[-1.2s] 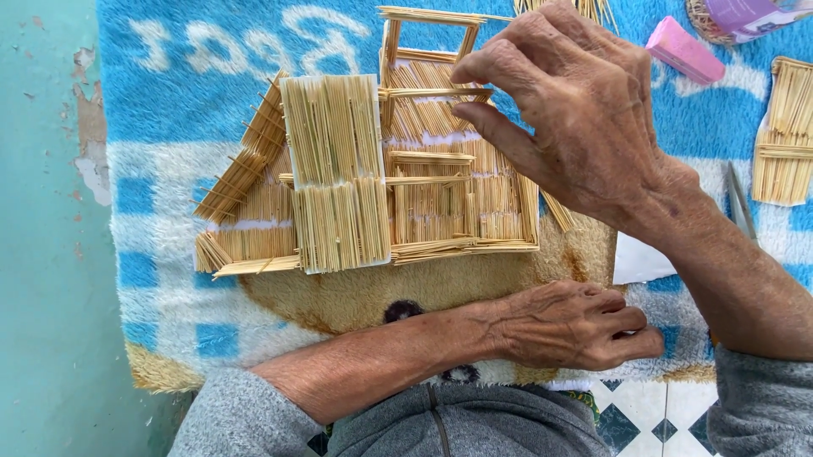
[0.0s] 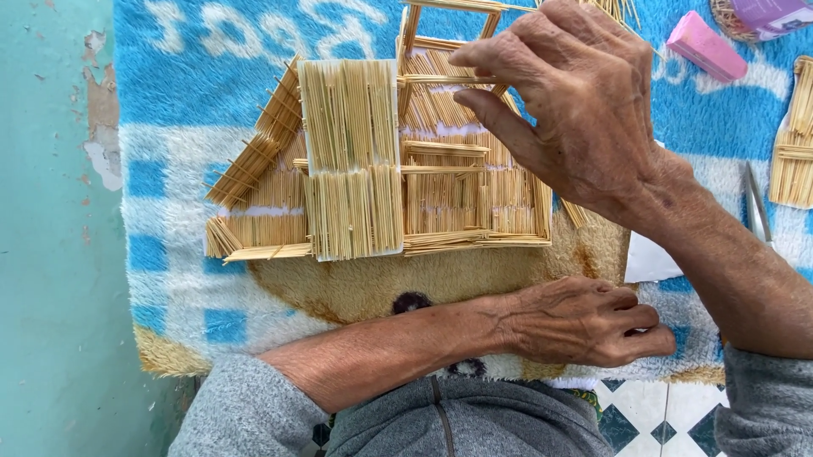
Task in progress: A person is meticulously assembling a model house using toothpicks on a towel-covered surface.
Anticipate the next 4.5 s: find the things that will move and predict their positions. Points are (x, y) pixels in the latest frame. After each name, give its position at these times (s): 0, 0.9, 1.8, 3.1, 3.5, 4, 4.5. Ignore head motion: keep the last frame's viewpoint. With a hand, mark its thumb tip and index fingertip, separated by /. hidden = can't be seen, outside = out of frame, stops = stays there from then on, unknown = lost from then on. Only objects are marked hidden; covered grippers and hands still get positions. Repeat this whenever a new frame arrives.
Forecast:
thin toothpick crossbeam: (451, 80) (431, 78) (446, 77) stops
left hand: (644, 314)/(652, 337) (641, 312)/(649, 338) (638, 310)/(650, 338) (657, 329)/(686, 328) (671, 345)/(687, 336) (692, 384)/(669, 348) (690, 359)/(664, 332)
right hand: (447, 79)/(460, 62) (418, 70)/(449, 77) (423, 90)/(433, 54) (782, 337)/outside (765, 281)/(781, 274) (590, 176)/(621, 144) (585, 180)/(607, 145)

